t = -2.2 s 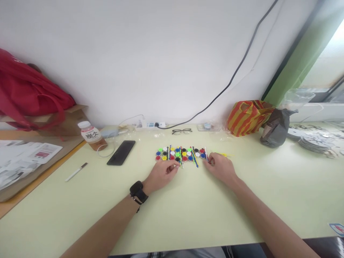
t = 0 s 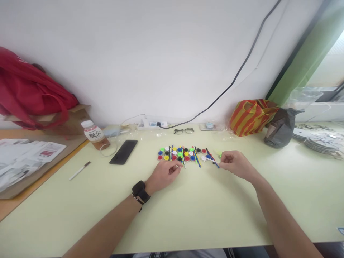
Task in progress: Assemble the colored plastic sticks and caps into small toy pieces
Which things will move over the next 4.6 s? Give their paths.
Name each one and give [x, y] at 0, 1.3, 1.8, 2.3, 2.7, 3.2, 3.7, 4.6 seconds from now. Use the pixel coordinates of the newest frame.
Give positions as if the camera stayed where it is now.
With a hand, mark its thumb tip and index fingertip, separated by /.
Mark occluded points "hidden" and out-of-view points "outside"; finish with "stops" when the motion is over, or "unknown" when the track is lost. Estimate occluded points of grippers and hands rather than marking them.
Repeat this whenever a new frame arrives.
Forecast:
white plastic stick: [212, 161] [212, 155] [208, 170] [195, 180] [188, 185] [188, 175] [186, 177] [190, 178]
white plastic cap: [204, 158] [204, 158] [204, 168] [197, 178] [184, 180] [188, 178] stops
left hand: [180, 168]/[182, 169] [181, 170]/[184, 171] [183, 171]/[185, 171] [187, 181]/[188, 173] [190, 188]/[189, 177] [189, 180]/[190, 171] [190, 181]/[190, 179] [191, 188]/[190, 184]
right hand: [220, 166]/[224, 168] [223, 156]/[218, 156] [217, 163]/[213, 165] [200, 173]/[197, 177] [194, 176]/[192, 179] [195, 174]/[193, 174] [195, 176]/[193, 179] [201, 179]/[198, 183]

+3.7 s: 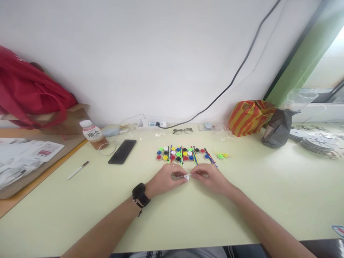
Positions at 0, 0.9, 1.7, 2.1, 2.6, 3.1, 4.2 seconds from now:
left hand: [189, 181]/[189, 179] [189, 187]/[189, 184] [179, 164]/[183, 164] [180, 164]/[183, 165] [180, 165]/[184, 165] [180, 165]/[183, 166] [181, 166]/[183, 168]
right hand: [194, 175]/[191, 178] [199, 179]/[197, 182] [199, 170]/[207, 194] [196, 173]/[206, 191] [218, 155]/[220, 160] [216, 166]/[217, 168] [216, 161]/[214, 162]

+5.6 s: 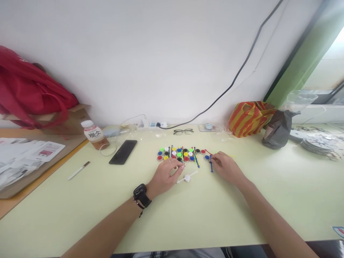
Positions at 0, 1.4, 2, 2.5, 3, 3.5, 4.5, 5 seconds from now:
white plastic stick: [188, 177] [190, 178] [193, 184] [194, 187] [192, 182] [221, 161] hidden hidden
white plastic cap: [187, 178] [187, 179] [190, 186] [192, 188] [195, 184] [223, 163] hidden hidden
blue plastic stick: [212, 166] [219, 164] [221, 165] [222, 156] [206, 178] [210, 169] [216, 154] [218, 156]
left hand: [183, 167]/[185, 170] [188, 176]/[188, 178] [191, 186]/[190, 186] [189, 192]/[187, 192] [190, 182]/[190, 184] [187, 180]/[190, 175] [188, 180]/[188, 182] [188, 180]/[189, 182]
right hand: [214, 161]/[211, 162] [222, 164]/[220, 167] [227, 166]/[223, 167] [229, 160]/[226, 160] [195, 185]/[200, 187] [221, 163]/[224, 166] [215, 153]/[216, 159] [218, 157]/[214, 156]

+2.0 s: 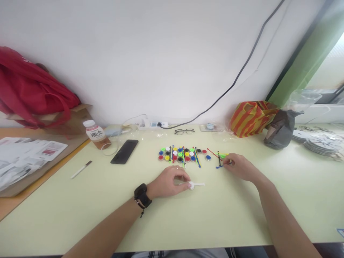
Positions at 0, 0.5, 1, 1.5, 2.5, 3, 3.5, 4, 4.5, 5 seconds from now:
white plastic stick: [195, 184] [195, 187] [194, 182] [223, 162] hidden hidden hidden [233, 160] stops
white plastic cap: [191, 186] [193, 188] [196, 184] [224, 163] hidden hidden hidden [231, 161] stops
blue plastic stick: [222, 166] [224, 156] [207, 178] [211, 169] [217, 154] [219, 155] [219, 158] [197, 177] [186, 181] [187, 178]
blue plastic cap: [208, 157] [208, 157] [208, 157] [208, 157] [208, 157] [208, 157] [210, 161] [189, 182] [188, 178] [188, 176]
left hand: [192, 186]/[191, 186] [190, 192]/[189, 192] [192, 182]/[191, 183] [189, 180]/[191, 175] [189, 180]/[190, 182] [189, 180]/[190, 182] [190, 180]/[190, 182] [193, 188]/[191, 182] [194, 182]/[192, 178] [194, 189]/[194, 177]
right hand: [229, 166]/[225, 167] [231, 160]/[228, 161] [197, 185]/[201, 187] [222, 163]/[225, 166] [216, 153]/[217, 159] [220, 157]/[215, 156] [221, 160]/[219, 163] [205, 177]/[199, 180] [193, 178]/[191, 180] [194, 177]/[193, 179]

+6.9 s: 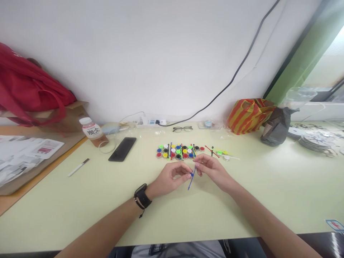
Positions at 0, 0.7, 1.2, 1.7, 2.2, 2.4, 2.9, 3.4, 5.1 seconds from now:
blue plastic stick: [192, 177] [189, 166] [190, 172] [189, 169] [190, 168] [190, 169] [179, 157] [178, 156] [191, 170]
blue plastic cap: [192, 174] [188, 166] [190, 169] [187, 166] [188, 166] [188, 167] [180, 157] [179, 156] [189, 169]
black plastic stick: [212, 152] [212, 152] [212, 152] [212, 152] [212, 152] [212, 152] [212, 152] [212, 154] [195, 168]
left hand: [192, 177]/[192, 174] [188, 169]/[187, 165] [190, 172]/[189, 167] [187, 168]/[186, 163] [187, 169]/[186, 164] [188, 169]/[187, 164] [179, 156]/[180, 157] [178, 155]/[179, 157] [190, 175]/[184, 171]
right hand: [196, 163]/[194, 163] [199, 164]/[206, 181] [192, 171]/[192, 170] [194, 172]/[194, 153] [194, 170]/[198, 174] [195, 169]/[197, 171] [204, 164]/[203, 164] [212, 160]/[211, 157] [192, 170]/[193, 173]

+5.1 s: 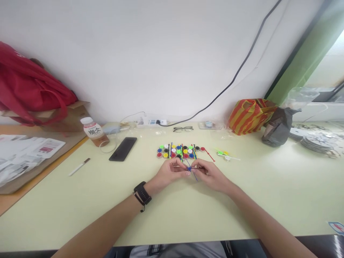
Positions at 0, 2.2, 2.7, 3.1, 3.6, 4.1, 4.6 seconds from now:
blue plastic stick: [192, 171] [218, 155] stops
blue plastic cap: [189, 169] [217, 155] stops
black plastic stick: [196, 168] hidden hidden hidden [206, 146] [203, 148] [205, 152]

